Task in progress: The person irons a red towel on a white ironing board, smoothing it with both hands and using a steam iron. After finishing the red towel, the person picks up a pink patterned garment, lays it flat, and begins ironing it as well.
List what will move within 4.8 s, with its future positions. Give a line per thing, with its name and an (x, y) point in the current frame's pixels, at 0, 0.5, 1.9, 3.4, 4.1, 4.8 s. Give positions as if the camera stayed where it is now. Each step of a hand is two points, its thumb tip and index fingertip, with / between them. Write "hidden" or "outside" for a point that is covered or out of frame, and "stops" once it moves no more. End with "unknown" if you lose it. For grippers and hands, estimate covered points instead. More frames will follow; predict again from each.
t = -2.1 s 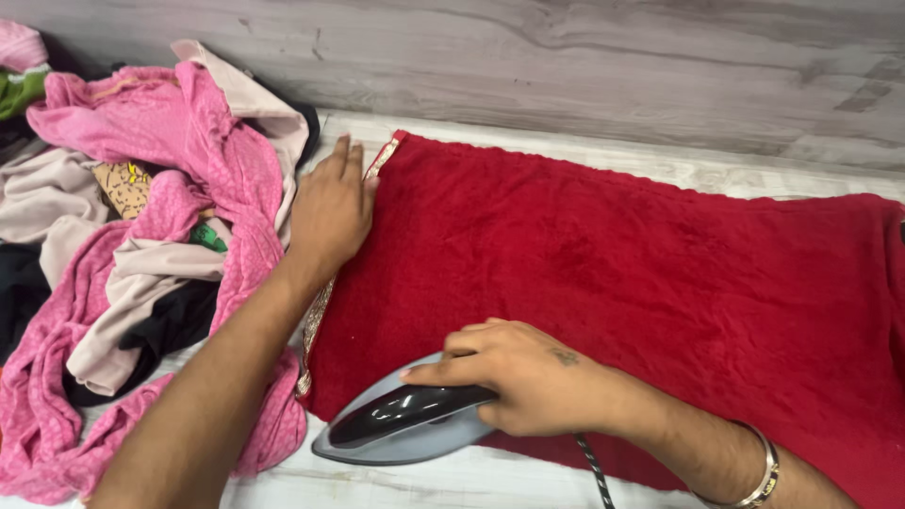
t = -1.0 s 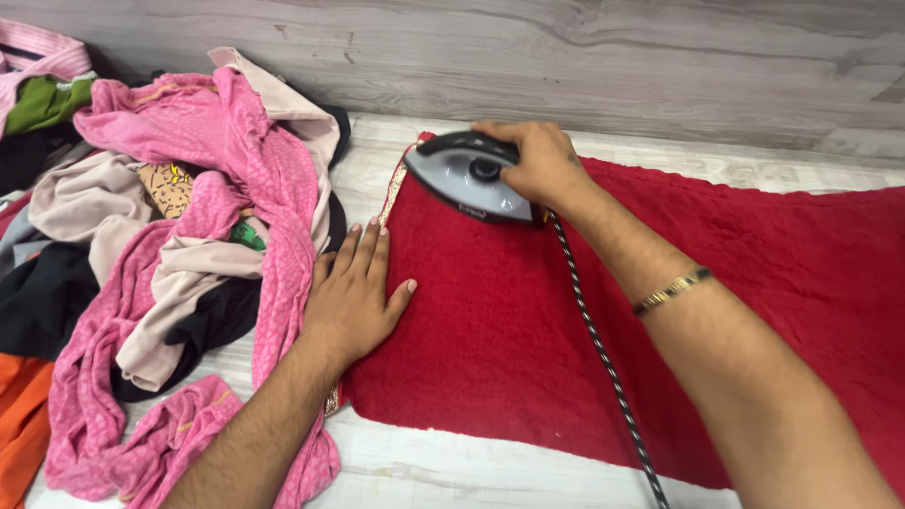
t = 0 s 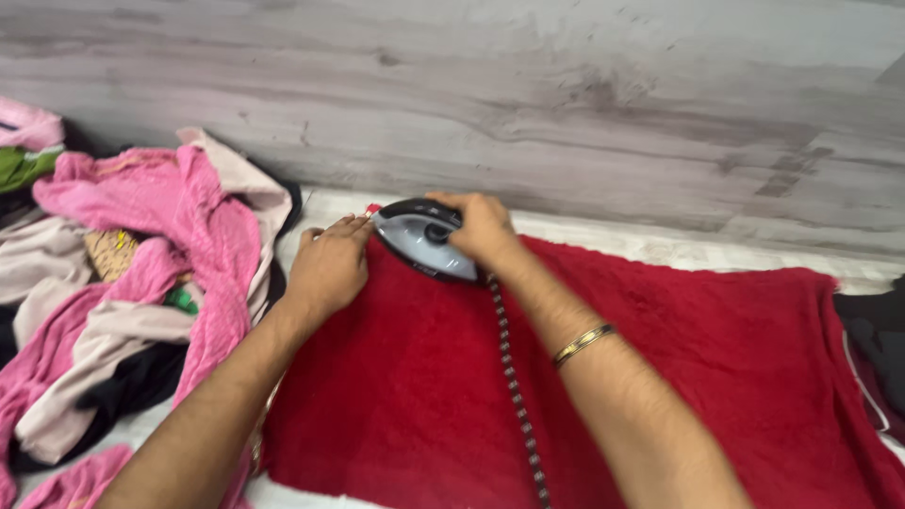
black and grey iron: (428, 239) (437, 237) (497, 310) (557, 451) (567, 299) (584, 350)
left hand: (357, 253)/(366, 224) (377, 241)/(373, 199) (378, 237)/(368, 203) (389, 228)/(364, 192) (449, 299)/(436, 262) (446, 304)/(433, 264)
right hand: (443, 230)/(428, 195) (448, 229)/(435, 192) (534, 304)/(492, 265) (626, 452)/(564, 418) (598, 304)/(577, 256) (620, 353)/(588, 306)

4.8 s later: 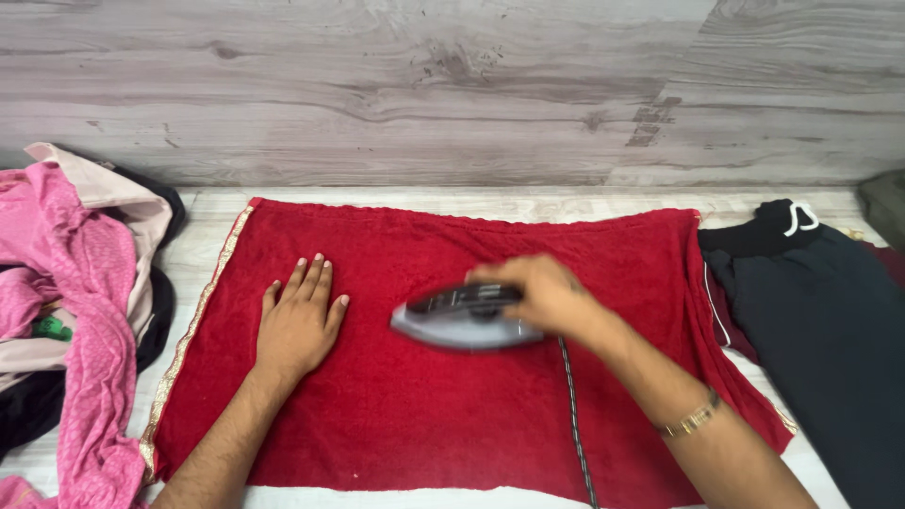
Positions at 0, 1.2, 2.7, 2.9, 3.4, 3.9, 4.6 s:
black and grey iron: (470, 317) (505, 283) (532, 307) (535, 286) (534, 288) (533, 332) (541, 322)
left hand: (342, 299)/(324, 262) (399, 292)/(383, 253) (419, 304)/(401, 264) stops
right hand: (503, 312)/(466, 276) (536, 281)/(511, 235) (560, 316)/(541, 264) (550, 296)/(567, 256) (564, 315)/(567, 257) (579, 339)/(561, 294) (584, 329)/(570, 286)

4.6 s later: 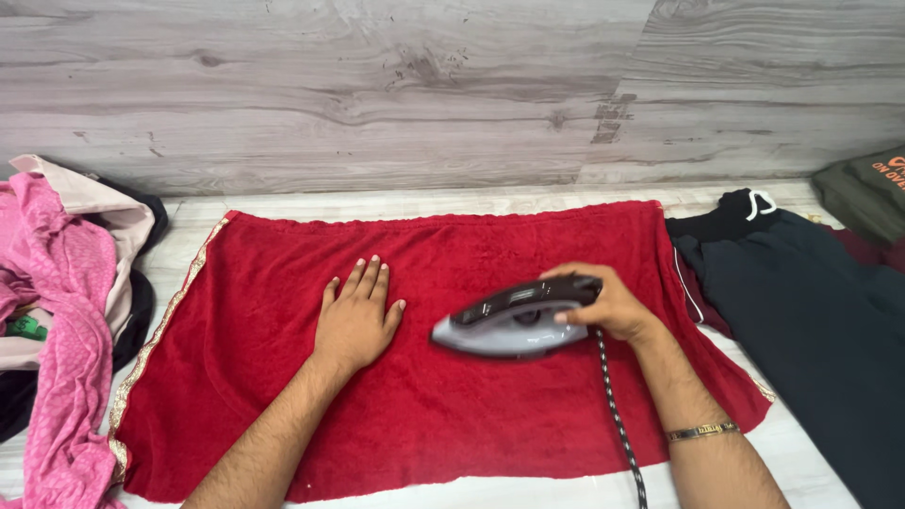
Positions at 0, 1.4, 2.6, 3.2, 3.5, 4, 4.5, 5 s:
black and grey iron: (516, 318) (572, 249) (511, 370) (616, 356) (729, 370) (773, 406) (843, 329) (818, 371)
red towel with gold trim: (431, 346) (431, 346) (431, 346) (431, 346) (431, 346) (431, 346) (479, 311) (463, 307)
left hand: (397, 302)/(380, 264) (425, 274)/(406, 243) (413, 340)/(410, 300) (423, 374)/(405, 326) (423, 372)/(407, 324) (414, 374)/(402, 324) (479, 404)/(486, 346) (436, 370)/(440, 318)
right hand: (558, 323)/(543, 281) (581, 259)/(603, 239) (520, 384)/(556, 356) (624, 378)/(664, 363) (741, 394)/(786, 392) (818, 401)/(854, 393) (860, 376)/(886, 337) (801, 425)/(853, 398)

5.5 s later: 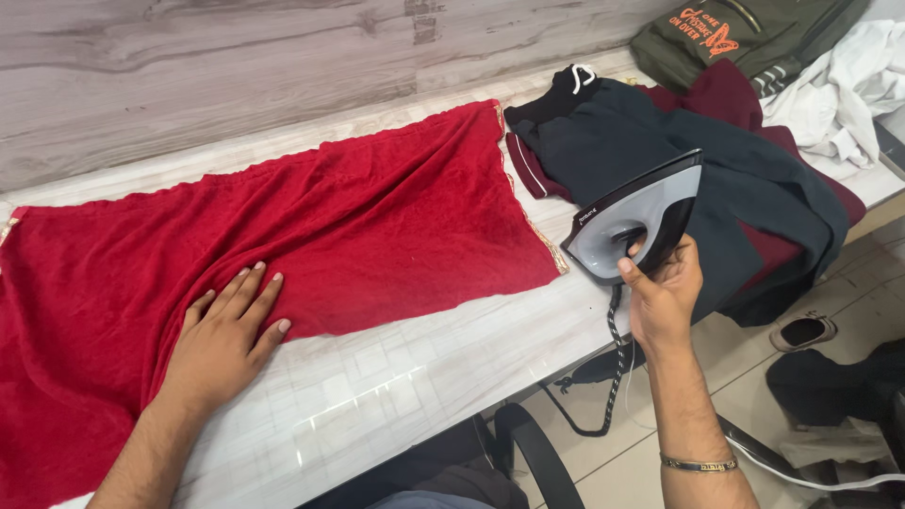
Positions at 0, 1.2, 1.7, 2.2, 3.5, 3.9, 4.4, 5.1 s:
black and grey iron: (635, 223) (582, 255) stops
red towel with gold trim: (269, 252) (264, 290) (231, 338) (244, 230) (251, 252) (261, 271) (266, 301) (273, 305)
left hand: (284, 327)/(275, 277) outside outside outside (105, 322)/(30, 279) (143, 356)/(68, 330) (72, 329)/(57, 340) outside
right hand: (618, 263)/(655, 235) (517, 278)/(516, 273) (661, 171)/(671, 166) outside (283, 153)/(315, 113) (296, 270)/(316, 221) (348, 304)/(356, 256) (347, 308)/(355, 260)

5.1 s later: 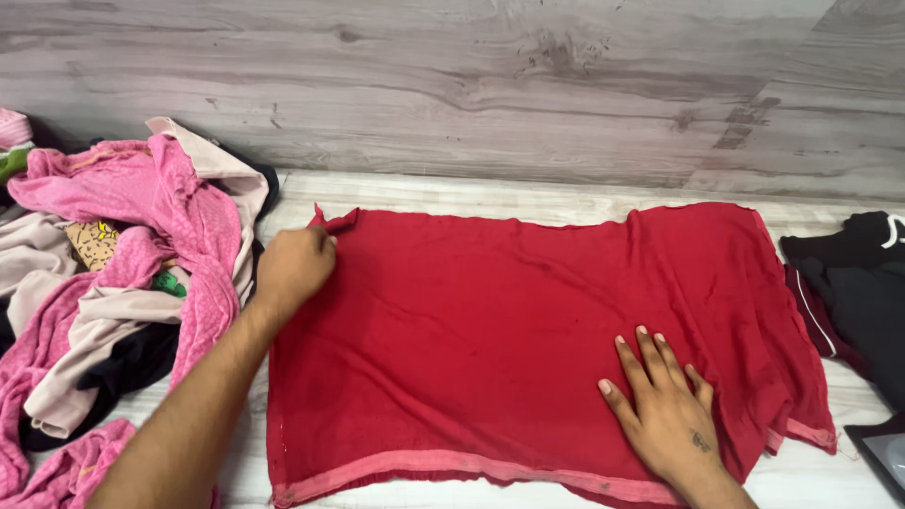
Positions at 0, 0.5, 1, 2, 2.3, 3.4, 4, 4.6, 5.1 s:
black and grey iron: (884, 455) (884, 455) (884, 455) (884, 455) (884, 455) (884, 455) outside (696, 401) (625, 402)
red towel with gold trim: (523, 346) (527, 346) (527, 346) (515, 338) (499, 321) (538, 332) stops
left hand: (330, 242)/(323, 246) (411, 289)/(365, 239) (349, 360)/(304, 293) (354, 237)/(322, 209) (350, 234)/(319, 200) (578, 434)/(565, 359) (579, 442)/(558, 364) (549, 408)/(549, 342) (534, 375)/(526, 322)
right hand: (605, 389)/(625, 341) (604, 381)/(633, 336) (762, 399)/(796, 366) (702, 255)/(738, 235) (699, 240)/(730, 220) outside outside (694, 422)/(699, 323) (624, 425)/(673, 353)

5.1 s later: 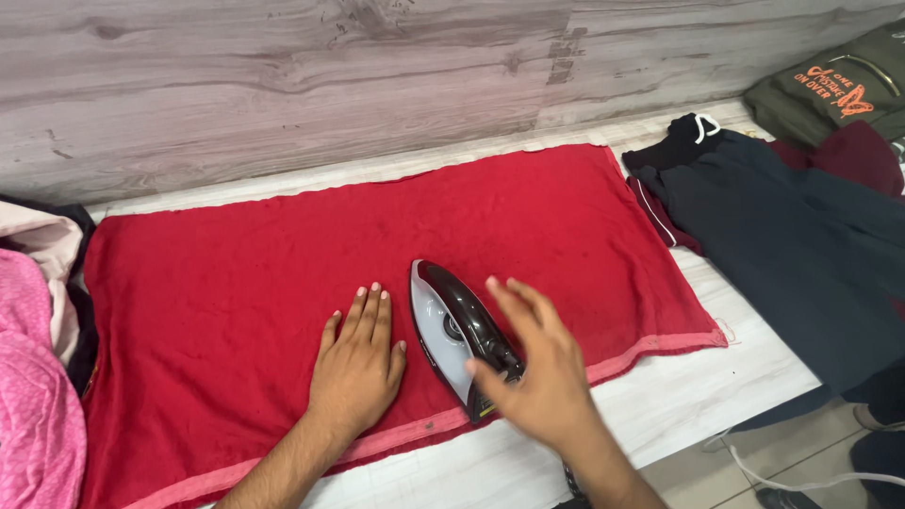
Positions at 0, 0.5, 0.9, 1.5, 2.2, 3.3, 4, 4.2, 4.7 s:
black and grey iron: (460, 336) (462, 320) (493, 312) (527, 300) (611, 291) (533, 292) (536, 296) stops
right hand: (466, 358)/(489, 279) (480, 340)/(478, 286) (508, 326)/(509, 268) (531, 315)/(546, 259) (619, 308)/(639, 255) (557, 322)/(565, 275) (552, 312)/(564, 265) stops

